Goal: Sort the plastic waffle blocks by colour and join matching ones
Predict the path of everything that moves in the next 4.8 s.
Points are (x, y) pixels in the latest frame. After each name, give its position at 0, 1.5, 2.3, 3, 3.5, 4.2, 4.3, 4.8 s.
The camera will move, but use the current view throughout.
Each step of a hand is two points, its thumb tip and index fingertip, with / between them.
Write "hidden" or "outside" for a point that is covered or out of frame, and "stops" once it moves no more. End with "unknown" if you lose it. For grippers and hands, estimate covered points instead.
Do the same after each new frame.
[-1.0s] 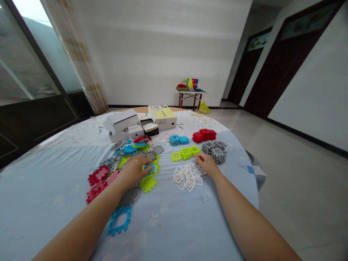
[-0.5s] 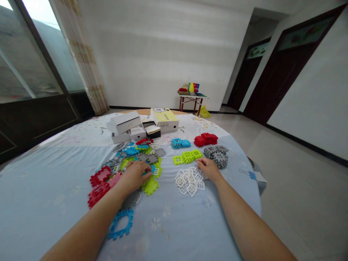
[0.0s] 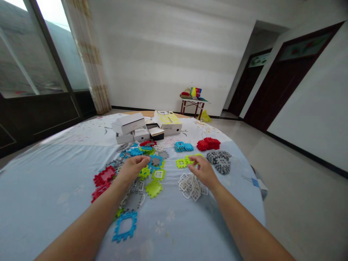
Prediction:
solid lime green waffle block: (154, 189) (154, 189) (154, 189) (154, 189) (154, 189) (156, 187) (157, 185) (160, 182)
white square window piece: (158, 174) (158, 174) (158, 173) (162, 172) (189, 181) hidden hidden hidden
left hand: (151, 158)/(151, 160) (152, 163)/(152, 163) (159, 175)/(161, 174) (167, 172)/(164, 173) (177, 172)/(174, 169) (153, 193)/(153, 193) (154, 189)/(154, 191) (160, 174)/(159, 172)
right hand: (190, 166)/(189, 158) (200, 149)/(199, 151) (202, 164)/(200, 166) stops

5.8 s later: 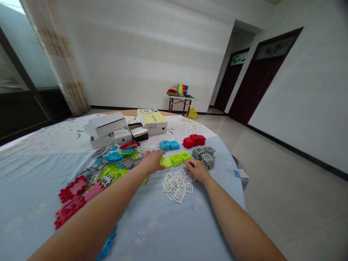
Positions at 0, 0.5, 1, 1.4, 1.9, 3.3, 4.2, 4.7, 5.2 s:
solid grey waffle block: hidden hidden hidden hidden hidden (135, 166) (146, 158) (208, 150) (204, 152)
left hand: (165, 169)/(166, 155) (168, 170)/(167, 157) (168, 169)/(165, 154) (169, 169)/(168, 156) (169, 170)/(169, 156) (85, 169)/(86, 165) (80, 170)/(82, 170) unknown
right hand: (187, 164)/(185, 167) (188, 162)/(186, 166) (188, 163)/(186, 165) (188, 163)/(186, 165) (188, 163)/(186, 165) (163, 170)/(161, 170) (154, 157)/(150, 155) (212, 146)/(208, 145) (209, 148)/(206, 146)

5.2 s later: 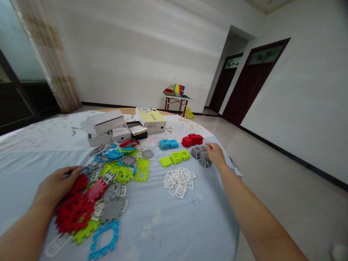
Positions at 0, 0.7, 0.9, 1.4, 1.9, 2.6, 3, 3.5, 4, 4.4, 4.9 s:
solid grey waffle block: (129, 161) (129, 161) (130, 161) (136, 161) (143, 168) (143, 169) (163, 152) (207, 148) (204, 149) (206, 156) (206, 156)
solid grey waffle block: (113, 210) (113, 210) (113, 210) (113, 210) (113, 210) (113, 210) (113, 210) (128, 200) (141, 191) stops
cluster of red waffle blocks: (77, 207) (77, 207) (77, 207) (77, 207) (77, 207) (77, 207) (81, 208) (88, 206) (97, 204) (104, 202) (110, 185)
right hand: (208, 146)/(205, 144) (140, 169)/(134, 165) (136, 168)/(129, 163) (139, 165)/(137, 164) (150, 164)/(147, 161) (141, 175)/(146, 166) (163, 158)/(165, 148) (204, 150)/(206, 145) (201, 150)/(204, 145) (141, 191)/(137, 178) (100, 227)/(96, 211)

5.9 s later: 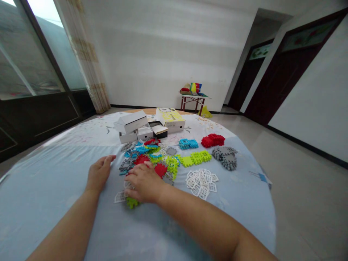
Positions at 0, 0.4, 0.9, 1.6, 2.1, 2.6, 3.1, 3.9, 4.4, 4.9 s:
solid grey waffle block: (171, 152) (171, 152) (168, 150) (166, 148) (167, 169) (169, 170) (207, 146) (231, 148) (226, 150) (223, 148)
cluster of red waffle blocks: (148, 166) (143, 183) stops
left hand: (112, 158)/(116, 158) (123, 159)/(126, 159) stops
right hand: (128, 189)/(129, 179) (179, 155)/(176, 153) (174, 154)/(169, 152) (170, 148)/(170, 149) (174, 163)/(170, 163) (171, 179)/(167, 167) (205, 151)/(207, 144) (230, 147)/(235, 146) (221, 152)/(226, 148) (218, 149)/(221, 144)

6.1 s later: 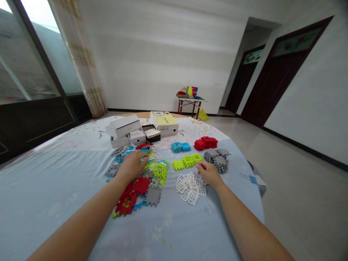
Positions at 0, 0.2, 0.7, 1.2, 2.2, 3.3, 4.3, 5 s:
white lattice window piece: hidden hidden hidden (153, 159) (186, 174) (189, 180) hidden hidden
blue waffle block: (164, 164) (164, 164) (164, 164) (164, 164) (164, 164) (163, 155) (179, 143) (177, 147)
left hand: (149, 159)/(149, 158) (149, 160)/(147, 161) (150, 156)/(146, 160) (156, 161)/(154, 162) (189, 170)/(188, 167) (167, 161)/(164, 151) (182, 147)/(179, 137) (171, 142)/(168, 137)

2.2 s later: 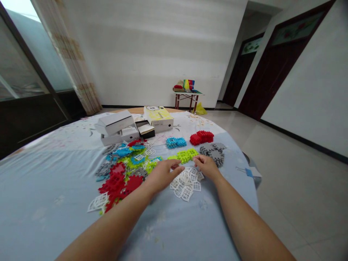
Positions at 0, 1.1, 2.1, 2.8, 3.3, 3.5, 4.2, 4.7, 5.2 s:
white lattice window piece: (180, 170) (184, 176) hidden hidden hidden hidden hidden hidden hidden
white lattice window piece: hidden hidden hidden hidden hidden hidden (147, 159) (148, 154) (177, 197)
blue waffle block: (157, 160) (156, 152) (173, 139) (171, 143) stops
left hand: (182, 166)/(182, 163) (159, 158)/(157, 148) (176, 143)/(173, 133) (164, 138)/(161, 132) (145, 165)/(145, 162) (138, 165)/(139, 161) (151, 164)/(152, 162) (148, 156)/(148, 155) (151, 160)/(152, 156)

